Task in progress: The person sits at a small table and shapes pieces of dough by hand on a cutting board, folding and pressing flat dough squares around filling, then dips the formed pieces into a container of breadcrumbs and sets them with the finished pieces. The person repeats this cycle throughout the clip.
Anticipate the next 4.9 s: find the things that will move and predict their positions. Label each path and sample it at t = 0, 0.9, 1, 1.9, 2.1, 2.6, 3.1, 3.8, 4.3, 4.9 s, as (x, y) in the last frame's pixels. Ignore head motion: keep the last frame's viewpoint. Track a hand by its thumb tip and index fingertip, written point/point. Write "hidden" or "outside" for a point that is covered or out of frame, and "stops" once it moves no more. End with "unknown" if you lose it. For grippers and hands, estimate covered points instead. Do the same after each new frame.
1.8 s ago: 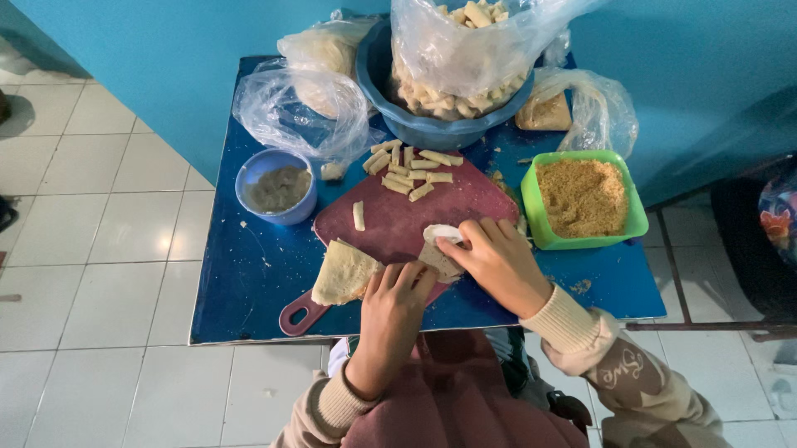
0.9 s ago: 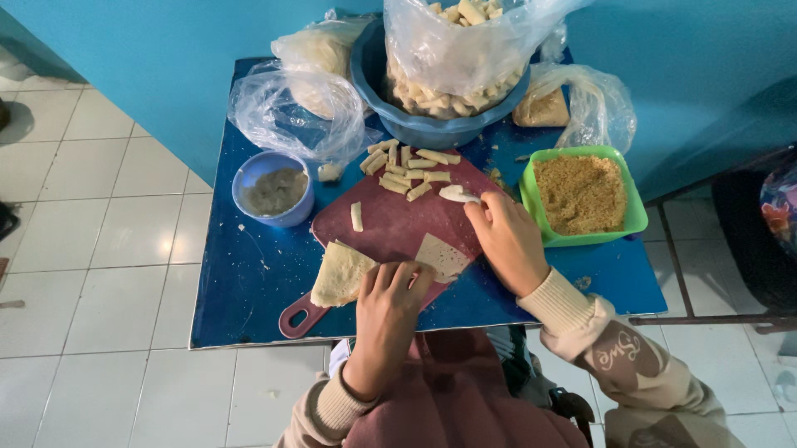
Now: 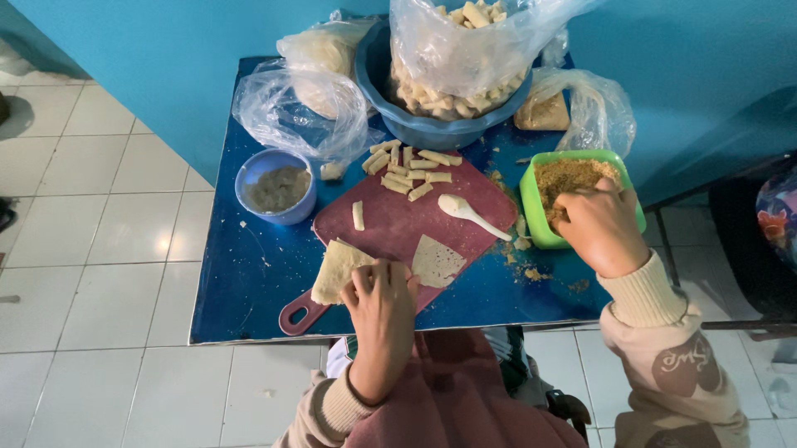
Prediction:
left hand: (416, 279)/(399, 269) (416, 274)/(397, 244) (414, 276)/(398, 242) (414, 276)/(411, 249) (421, 272)/(421, 262) (430, 275)/(432, 261) (432, 279)/(424, 262) (429, 285)/(426, 273) (437, 273)/(421, 262) (416, 278)/(427, 259)
right hand: (558, 220)/(559, 212) (427, 257)/(433, 253) (428, 265)/(426, 254) (455, 261)/(459, 251) (452, 260)/(456, 252) (445, 255)/(447, 248) (445, 274)/(436, 262) (440, 277)/(437, 261) (443, 264)/(439, 254) (447, 276)/(442, 263)

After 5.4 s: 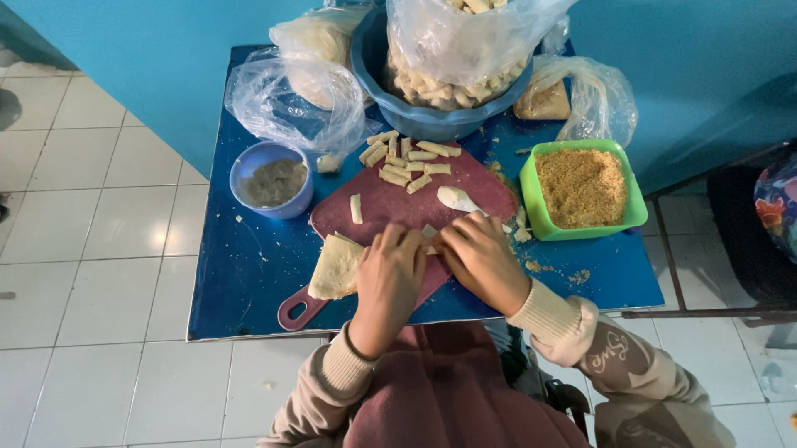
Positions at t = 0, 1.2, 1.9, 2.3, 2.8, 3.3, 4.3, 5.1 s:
white plastic spoon: (462, 202) (462, 202) (462, 202) (462, 202) (462, 202) (459, 202) (449, 216) (455, 207)
thin dough wrapper: (430, 241) (421, 225) (405, 202) stops
thin dough wrapper: hidden hidden (357, 247) (357, 246) (280, 241) (423, 238) (440, 251) (440, 256)
left hand: (422, 248)/(422, 242) (377, 257)/(382, 220) (383, 267)/(360, 259) (368, 266)/(358, 262) (260, 232)/(255, 231) (449, 258)/(442, 251) (447, 283)/(451, 263) (413, 262)/(404, 254)
right hand: (439, 252)/(439, 241) (433, 239)/(427, 212) (401, 273)/(386, 256) (403, 279)/(384, 258) (402, 279)/(377, 259) (477, 219)/(475, 193) (476, 237)/(456, 219) (537, 191)/(535, 187)

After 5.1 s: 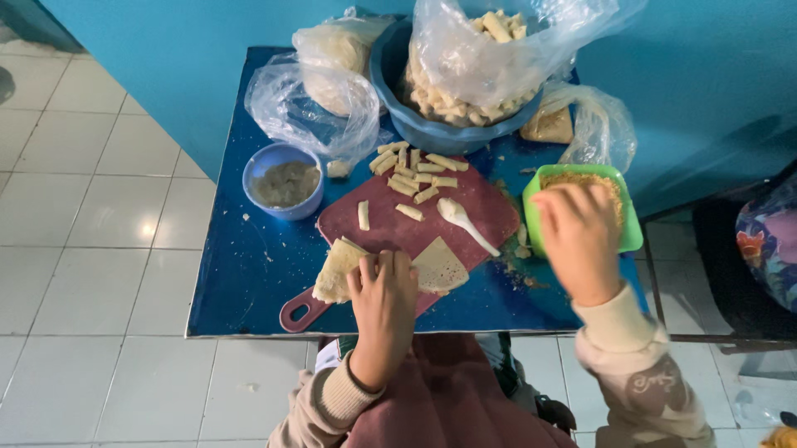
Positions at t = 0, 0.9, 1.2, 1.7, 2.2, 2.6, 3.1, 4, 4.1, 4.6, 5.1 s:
thin dough wrapper: (440, 268) (440, 268) (440, 268) (427, 260) (427, 259) (426, 253) (425, 255) (432, 262) (431, 262) (425, 258) (424, 257)
left hand: (410, 270)/(402, 262) (408, 265)/(402, 262) (412, 267)/(405, 263) (405, 262)/(399, 254) (415, 271)/(406, 252) (426, 277)/(407, 248) (421, 279)/(409, 248) (420, 283)/(405, 247) (421, 281)/(403, 247) (423, 272)/(404, 237) (414, 267)/(400, 240)
right hand: (536, 210)/(534, 205) (547, 222)/(547, 217) (545, 215)/(548, 215) (433, 257)/(438, 251) (434, 273)/(425, 261) (430, 267)/(432, 259) (431, 264)/(434, 254) (544, 230)/(544, 222) (548, 228)/(547, 224) (432, 257)/(435, 250) (427, 260)/(430, 250)

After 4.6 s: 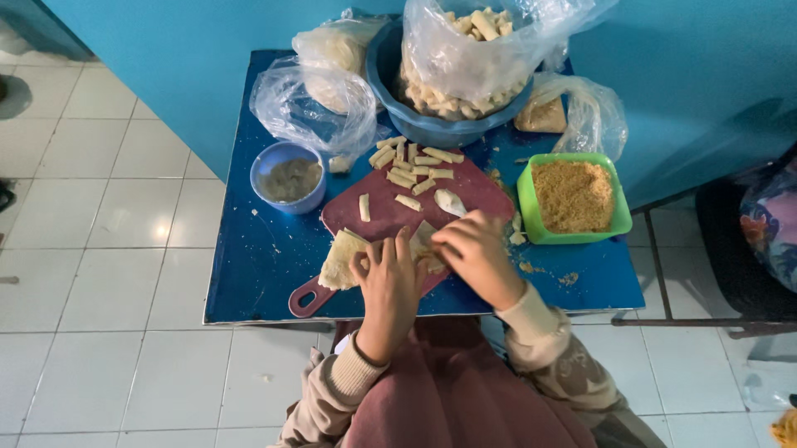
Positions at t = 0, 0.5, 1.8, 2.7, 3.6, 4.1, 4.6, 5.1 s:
thin dough wrapper: (426, 248) (424, 246) (431, 246) (428, 240) (428, 238) (429, 234) (429, 232) (428, 226)
left hand: (425, 262)/(406, 229) (416, 257)/(402, 231) (426, 251)/(419, 238) (428, 269)/(426, 254) (422, 240)/(421, 228) (427, 247)/(422, 241) (421, 258)/(424, 235) (422, 227)/(420, 191)
right hand: (434, 247)/(436, 240) (428, 250)/(431, 241) (445, 244)/(441, 236) (435, 257)/(435, 244) (434, 242)/(435, 234) (438, 250)/(438, 239) (442, 255)/(433, 231) (426, 239)/(430, 197)

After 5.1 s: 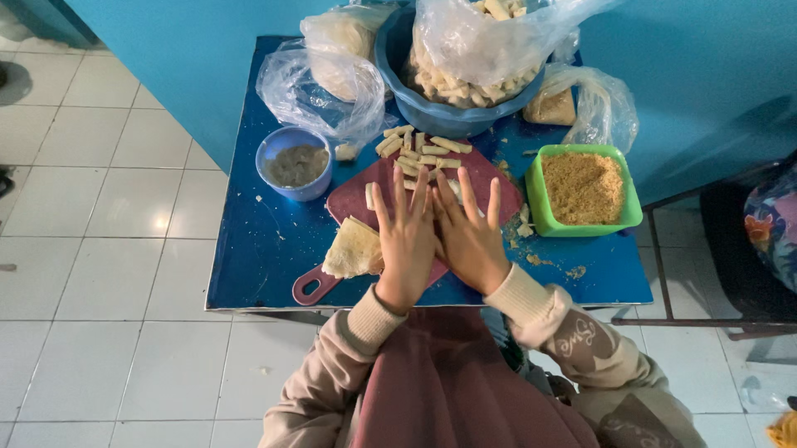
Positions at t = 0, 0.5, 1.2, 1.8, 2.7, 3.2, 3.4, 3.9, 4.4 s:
white plastic spoon: (455, 189) (455, 189) (455, 189) (455, 189) (460, 197) (443, 209) (441, 205) (436, 207) (464, 185)
thin dough wrapper: (432, 219) (431, 213) (427, 188) (385, 124) stops
thin dough wrapper: hidden hidden hidden (347, 238) (436, 227) (437, 234) (434, 232) (432, 234) (438, 232)
left hand: (426, 219)/(425, 183) (366, 240)/(376, 204) (389, 261)/(377, 232) (340, 234)/(343, 228) (449, 259)/(444, 242) (437, 270)/(442, 244) stops
right hand: (429, 232)/(435, 189) (434, 221)/(435, 209) (439, 205)/(438, 191) (383, 278)/(373, 249) (469, 215)/(469, 190) (460, 230)/(440, 217) (455, 231)/(441, 213) (450, 233)/(438, 216) (478, 211)/(472, 201)

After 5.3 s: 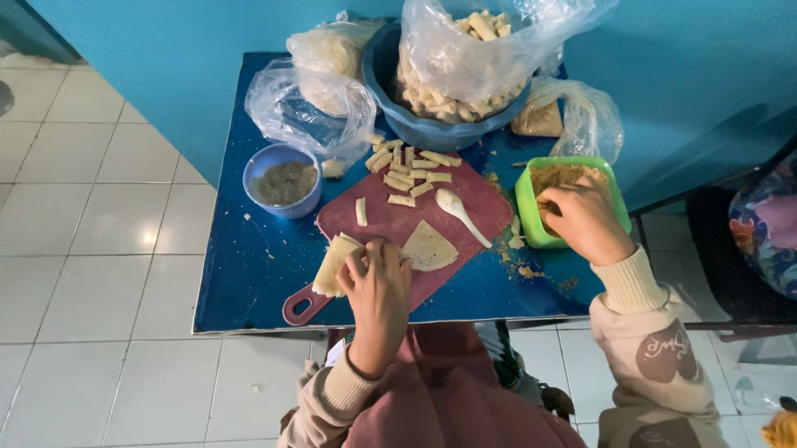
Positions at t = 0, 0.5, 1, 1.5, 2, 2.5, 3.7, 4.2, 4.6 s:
left hand: (407, 264)/(395, 251) (417, 260)/(406, 247) (418, 264)/(404, 234) (424, 259)/(410, 227) (418, 266)/(419, 249) (423, 260)/(422, 239) (425, 252)/(414, 249) (421, 243)/(420, 238) (422, 256)/(420, 246)
right hand: (539, 214)/(541, 202) (542, 198)/(544, 202) (433, 262)/(424, 246) (452, 244)/(456, 238) (448, 252)/(453, 241) (434, 260)/(434, 249) (434, 254)/(431, 243) (435, 246)/(435, 236) (434, 259)/(433, 244)

